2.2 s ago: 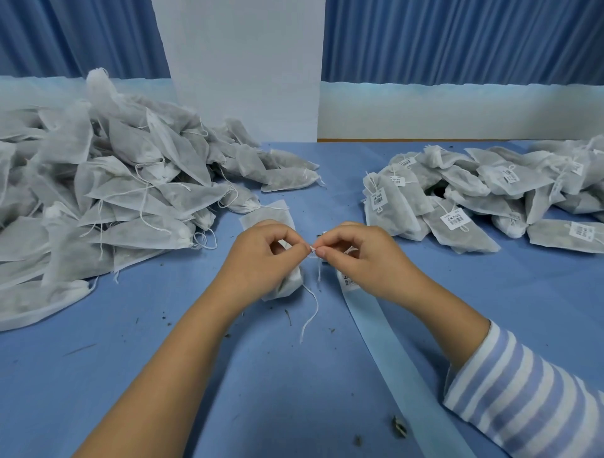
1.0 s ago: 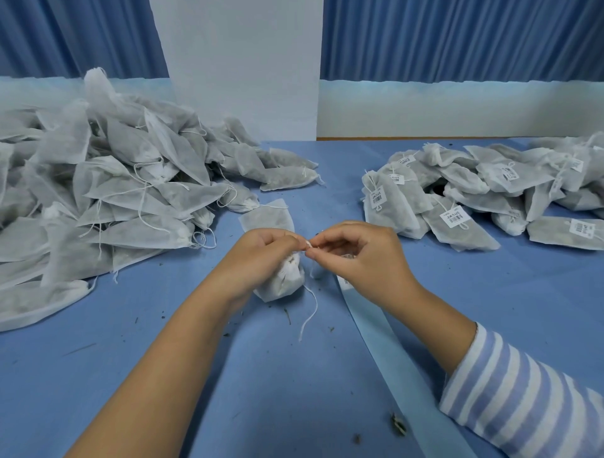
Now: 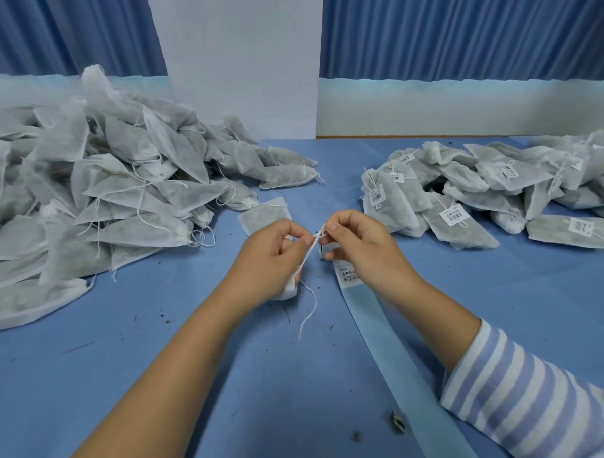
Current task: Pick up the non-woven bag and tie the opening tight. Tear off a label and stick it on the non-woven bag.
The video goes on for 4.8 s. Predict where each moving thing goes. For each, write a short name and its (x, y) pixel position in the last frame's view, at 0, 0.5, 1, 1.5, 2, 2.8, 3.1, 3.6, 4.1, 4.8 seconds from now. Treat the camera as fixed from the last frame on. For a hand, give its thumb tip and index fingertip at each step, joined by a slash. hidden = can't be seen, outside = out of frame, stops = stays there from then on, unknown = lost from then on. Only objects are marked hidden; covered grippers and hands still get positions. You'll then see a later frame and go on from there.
white non-woven drawstring bag: (288, 286) (305, 300) (313, 265) (287, 252) (288, 241) (292, 266) (296, 271) (313, 288) (312, 289) (323, 270)
white barcode label: (348, 275) (348, 275) (348, 275) hidden hidden (347, 282) (350, 284) (353, 283) (361, 253) (348, 197)
left hand: (307, 236)/(311, 246) (322, 236)/(320, 240) (334, 277)/(324, 242) (257, 197)/(268, 200) (272, 204)/(287, 215) (303, 241)/(305, 251) (308, 247)/(311, 256) (327, 266)/(330, 272) (327, 269)/(325, 279) (326, 266)/(325, 271)
right hand: (326, 224)/(322, 229) (344, 211)/(339, 222) (370, 191)/(366, 199) (307, 241)/(301, 245) (304, 252)/(299, 255) (348, 284)/(336, 269) (348, 289)/(338, 276) (351, 292)/(343, 277) (360, 246)/(362, 247) (346, 218)/(352, 197)

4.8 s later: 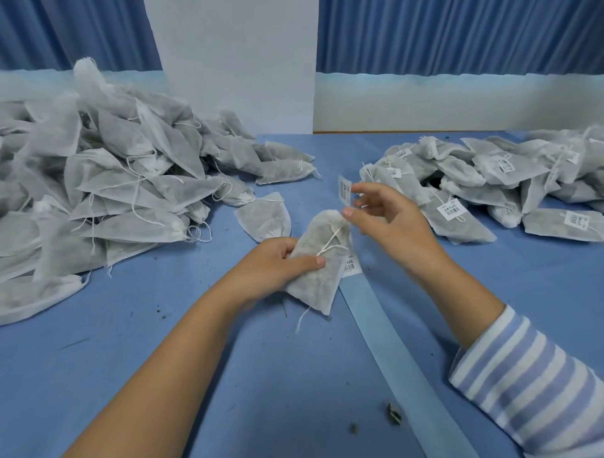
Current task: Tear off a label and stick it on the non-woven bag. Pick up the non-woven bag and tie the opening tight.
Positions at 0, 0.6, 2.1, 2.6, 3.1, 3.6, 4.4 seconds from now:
white non-woven drawstring bag: (320, 264) (320, 270) (319, 243) (376, 216) (378, 213) (392, 206) (393, 204)
white non-woven drawstring bag: (264, 217) (264, 217) (264, 217) (264, 217) (267, 217) (268, 212) (295, 243)
white barcode label: (344, 191) (329, 249) (318, 225) (376, 205) (377, 206) (395, 197) (389, 199)
left hand: (323, 260)/(322, 265) (329, 267)/(322, 268) (306, 217)/(321, 224) (263, 234)/(269, 229) (284, 251)/(280, 262) (275, 231)/(274, 239) (309, 239)/(310, 232)
right hand: (343, 212)/(349, 191) (325, 242)/(326, 242) (323, 231)/(322, 197) (389, 217)/(373, 213) (369, 225)/(375, 211) (386, 213)/(387, 199) (312, 236)/(302, 237)

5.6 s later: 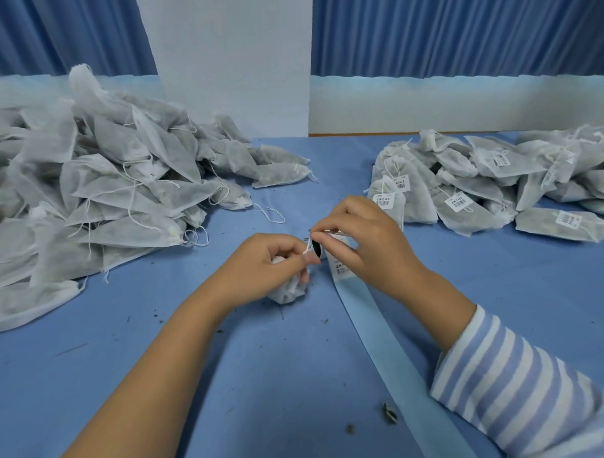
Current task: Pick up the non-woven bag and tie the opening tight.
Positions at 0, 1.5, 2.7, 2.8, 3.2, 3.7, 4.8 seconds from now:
white non-woven drawstring bag: (287, 288) (290, 282) (293, 281) (295, 283) (287, 288) (296, 293) (281, 257)
left hand: (305, 258)/(318, 265) (298, 242)/(300, 251) (299, 248)/(319, 258) (302, 254)/(324, 261) (298, 241)/(307, 253) (305, 243)/(304, 243) (293, 236)/(282, 249)
right hand: (317, 230)/(316, 229) (304, 248)/(304, 251) (307, 239)/(306, 239) (308, 237)/(307, 236) (320, 230)/(320, 234) (328, 237)/(324, 235) (362, 199)/(360, 199)

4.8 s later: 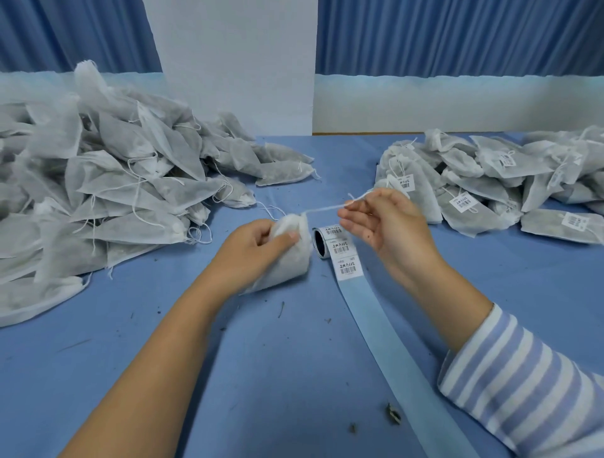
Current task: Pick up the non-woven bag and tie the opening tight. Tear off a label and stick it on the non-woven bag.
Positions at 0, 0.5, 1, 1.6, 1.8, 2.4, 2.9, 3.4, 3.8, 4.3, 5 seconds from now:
white non-woven drawstring bag: (285, 255) (295, 246) (293, 251) (293, 259) (296, 270) (293, 278) stops
white barcode label: (347, 267) (347, 267) (347, 267) (341, 281) (339, 286) (335, 284) (335, 282) (334, 286) (334, 281) (334, 288) (343, 251)
label roll with blue backing strip: (369, 317) (369, 317) (369, 317) (365, 322) (366, 324) (361, 323) (363, 322) (360, 323) (361, 323) (360, 324) (354, 320)
left hand: (297, 234)/(286, 247) (272, 207)/(294, 226) (298, 243)/(296, 245) (297, 245)/(302, 249) (304, 250)/(307, 257) (300, 258)/(306, 268) (300, 259)/(305, 271) (298, 259)/(306, 270) (298, 259)/(306, 270) (297, 258)/(304, 268) (300, 262)/(305, 270)
right hand: (367, 198)/(365, 198) (304, 250)/(298, 250) (340, 259)/(331, 250) (338, 293)/(330, 278) (332, 297)/(325, 284) (333, 287)/(327, 274) (334, 282)/(331, 270) (334, 287)/(334, 276) (333, 284)/(336, 272) (339, 280)/(336, 279) (349, 248)/(352, 248)

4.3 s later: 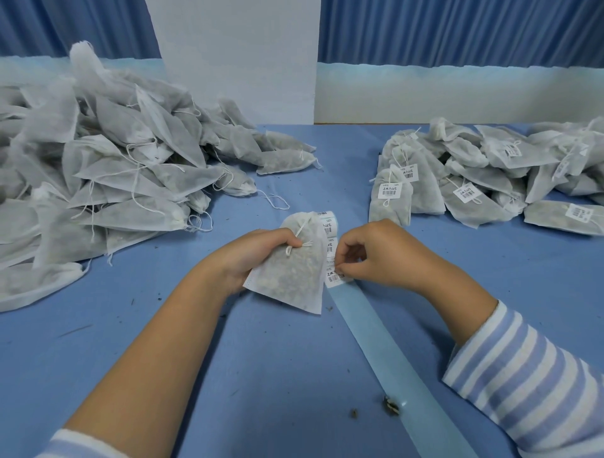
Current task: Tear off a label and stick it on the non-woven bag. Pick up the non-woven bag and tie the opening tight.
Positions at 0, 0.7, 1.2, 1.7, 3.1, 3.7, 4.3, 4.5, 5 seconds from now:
white non-woven drawstring bag: (293, 266) (292, 269) (319, 268) (309, 255) (314, 242) (363, 201) (365, 205) (360, 204) (366, 190)
white barcode label: (336, 276) (346, 239) (346, 176) (326, 210) (315, 225) (362, 190) (360, 199) stops
left hand: (299, 246)/(306, 257) (301, 250)/(307, 259) (328, 258)/(331, 253) (311, 250)/(311, 251) (308, 210)/(320, 224) (292, 210)/(301, 223) (271, 219)/(282, 217) (259, 222)/(271, 220) (257, 217)/(265, 217)
right hand: (341, 269)/(337, 268) (351, 237)/(355, 237) (336, 221)/(344, 181) (337, 212)/(337, 214) (321, 220)/(326, 212) (373, 202)/(370, 197) (355, 222)/(365, 199) (355, 210)/(353, 195) (278, 200)/(282, 199)

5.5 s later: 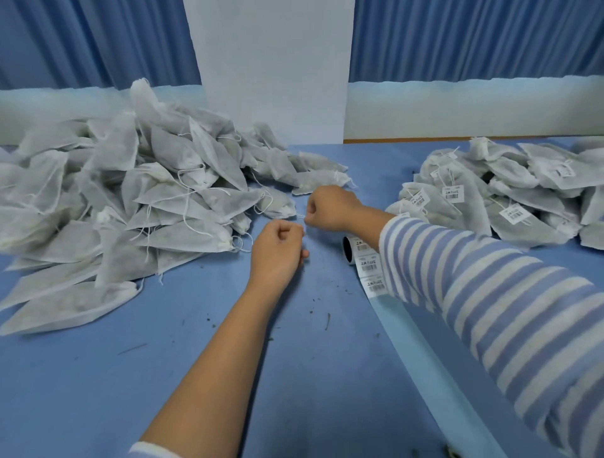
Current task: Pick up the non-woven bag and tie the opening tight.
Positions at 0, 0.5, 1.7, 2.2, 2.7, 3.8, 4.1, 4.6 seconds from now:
white non-woven drawstring bag: (275, 203) (318, 249) (340, 295) (337, 285) (341, 282) (348, 281) (347, 279) (341, 281)
left hand: (295, 228)/(299, 230) (341, 250)/(344, 252) (355, 272)/(362, 290) (350, 254)/(358, 265) (349, 255)/(357, 264) (348, 255)/(356, 262) (347, 253)/(355, 256) (346, 249)/(356, 260)
right hand: (308, 216)/(315, 221) (344, 249)/(347, 253) (364, 254)/(360, 255) (362, 261)/(356, 257) (356, 258)/(356, 263) (363, 260)/(357, 258) (362, 261)/(356, 262) (366, 254)/(365, 249)

